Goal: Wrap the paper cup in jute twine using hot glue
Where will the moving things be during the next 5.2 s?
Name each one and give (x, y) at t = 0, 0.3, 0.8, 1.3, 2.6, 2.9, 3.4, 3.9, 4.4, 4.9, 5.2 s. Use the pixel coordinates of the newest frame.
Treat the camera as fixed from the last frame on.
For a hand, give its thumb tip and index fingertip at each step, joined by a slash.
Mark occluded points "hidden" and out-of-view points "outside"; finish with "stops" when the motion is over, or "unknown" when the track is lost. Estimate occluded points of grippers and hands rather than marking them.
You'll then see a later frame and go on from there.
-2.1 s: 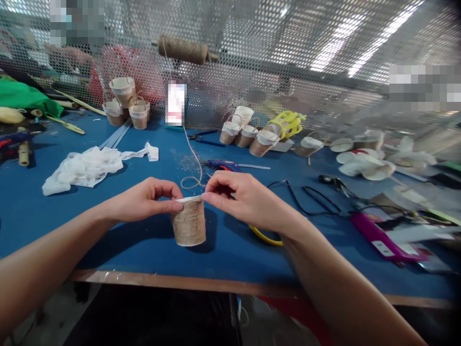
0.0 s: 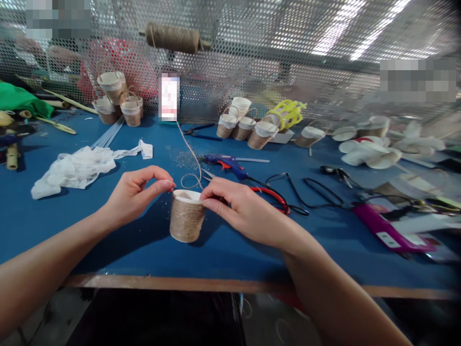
twine-wrapped paper cup: (187, 216) (185, 216) (181, 217) (179, 217) (183, 223) (187, 226) (186, 215) (186, 208) (187, 195) stops
blue hot glue gun: (228, 164) (228, 164) (228, 164) (228, 164) (228, 164) (226, 163) (223, 162) (242, 156) (252, 184) (241, 194) (240, 197)
jute twine strand: (197, 163) (194, 165) (190, 165) (186, 163) (194, 156) (170, 153) stops
left hand: (169, 181)/(167, 189) (170, 187)/(160, 188) (174, 187)/(179, 185) (185, 208)/(176, 209) (183, 204)/(177, 209) (185, 208)/(179, 210) (182, 202)/(175, 207) (177, 199)/(174, 204) (178, 188)/(172, 193) stops
right hand: (204, 199)/(202, 207) (199, 199)/(198, 207) (195, 198)/(192, 204) (196, 195)/(189, 194) (203, 175)/(191, 163) (211, 156)/(199, 152) (224, 166)/(226, 163) (231, 183)/(234, 180) (229, 198)/(230, 197) (227, 201)/(221, 206) (226, 202)/(222, 210)

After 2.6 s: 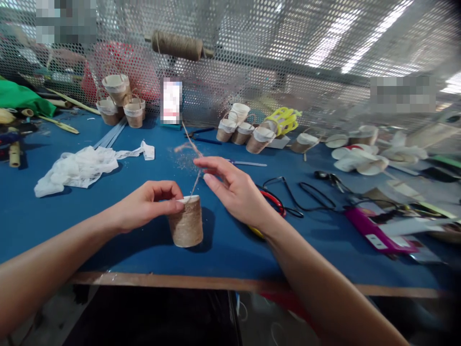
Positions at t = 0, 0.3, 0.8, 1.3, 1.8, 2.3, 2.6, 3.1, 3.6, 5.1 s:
twine-wrapped paper cup: (186, 222) (190, 225) (189, 215) (189, 208) (189, 195) stops
blue hot glue gun: (229, 161) (226, 163) (223, 165) (243, 159) (251, 186) (240, 196) stops
jute twine strand: (198, 159) (179, 155) stops
left hand: (186, 203)/(180, 208) (188, 208)/(182, 210) (185, 202)/(178, 207) (181, 199)/(177, 204) (180, 188)/(175, 193) stops
right hand: (206, 177)/(194, 165) (212, 159)/(201, 155) (223, 169)/(225, 165) (232, 185)/(235, 182) (230, 199)/(231, 199) (228, 202)/(222, 207) (227, 203)/(223, 210) (230, 202)/(225, 212) stops

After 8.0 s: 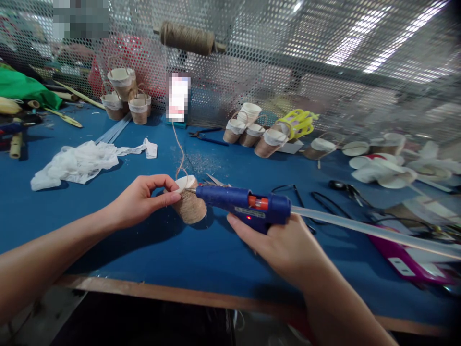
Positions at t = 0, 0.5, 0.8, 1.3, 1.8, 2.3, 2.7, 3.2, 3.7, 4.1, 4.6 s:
twine-wrapped paper cup: (190, 201) (190, 201) (190, 201) (190, 202) (189, 200) (188, 203) (185, 210) (183, 219) (179, 230) (181, 235) (178, 242)
blue hot glue gun: (248, 207) (251, 193) (251, 195) (247, 204) (248, 191) (249, 166) (236, 163) (237, 173) stops
jute twine strand: (182, 156) (182, 156) (182, 156) (182, 156) (182, 156) (182, 156) (182, 156) (181, 156) (205, 162) (205, 168) (201, 171)
left hand: (180, 195)/(176, 199) (179, 196)/(175, 200) (179, 196)/(175, 200) (180, 195)/(175, 199) (178, 196)/(175, 198) (179, 196)/(173, 201) (180, 205)/(175, 208) (179, 214)/(175, 218) (177, 211)/(174, 213) (178, 214)/(175, 217) (174, 219)/(173, 219)
right hand: (234, 213)/(234, 223) (238, 203)/(236, 213) (237, 206)/(241, 217) (229, 214)/(248, 233) (232, 202)/(240, 214) (238, 175)/(243, 181) (234, 166)/(235, 166) (189, 175)/(178, 189) (204, 201)/(209, 208) (209, 209)/(210, 209) (204, 213)/(195, 210)

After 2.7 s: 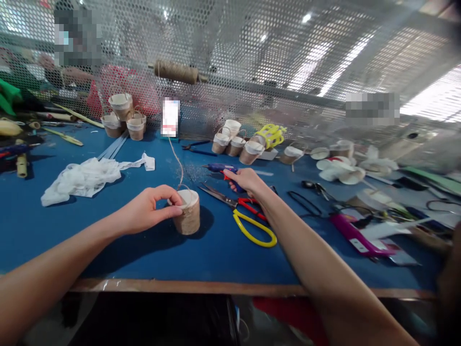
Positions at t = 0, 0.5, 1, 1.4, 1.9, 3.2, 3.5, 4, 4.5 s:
twine-wrapped paper cup: (187, 212) (186, 219) (184, 228) (185, 232) (184, 238) (185, 229) stops
jute twine strand: (179, 163) (181, 168) (200, 171) (200, 176) stops
left hand: (182, 208)/(177, 211) (182, 214)/(179, 219) (181, 212)/(178, 214) (181, 215)/(179, 218) (179, 219)/(177, 220) (190, 221)/(185, 220) (190, 222)/(187, 220) (190, 221)/(185, 220) (195, 217)/(191, 222)
right hand: (223, 173)/(224, 173) (189, 182)/(180, 194) (202, 202)/(206, 208) (206, 209)/(207, 209) (203, 213)/(195, 211) (204, 212)/(195, 213) (206, 213)/(195, 213) (204, 213)/(197, 217) (201, 216)/(195, 223)

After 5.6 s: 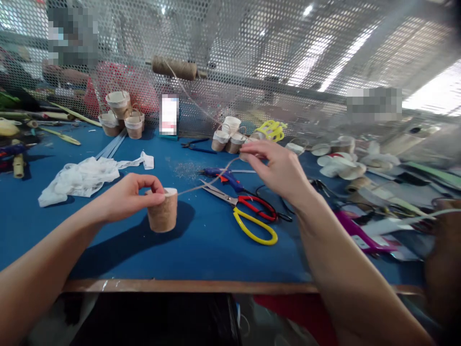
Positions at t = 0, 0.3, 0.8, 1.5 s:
twine-wrapped paper cup: (163, 210) (186, 223) (184, 211) (183, 209)
blue hot glue gun: (225, 177) (225, 177) (224, 166) (245, 186)
jute twine strand: (232, 161) (180, 166) stops
left hand: (166, 196)/(160, 202) (180, 204)/(177, 209) (179, 199)/(174, 206) (178, 197)/(173, 204)
right hand: (245, 155)/(236, 154) (229, 142)/(226, 134) (227, 176)/(228, 170) (228, 199)/(226, 203)

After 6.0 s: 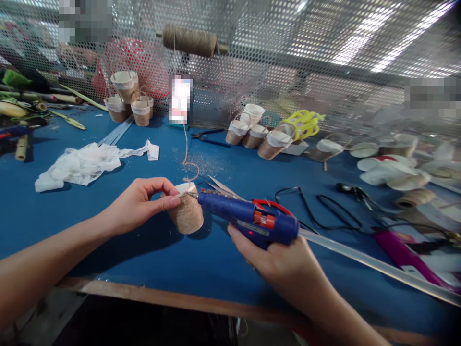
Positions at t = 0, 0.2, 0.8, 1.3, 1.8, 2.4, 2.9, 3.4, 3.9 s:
blue hot glue gun: (254, 220) (252, 221) (251, 220) (255, 214) (254, 210) (255, 210) (254, 211) (254, 214) (254, 216)
right hand: (253, 232)/(223, 230) (254, 231)/(226, 228) (244, 232)/(221, 231) (231, 222)/(242, 242) (232, 216)/(237, 226) stops

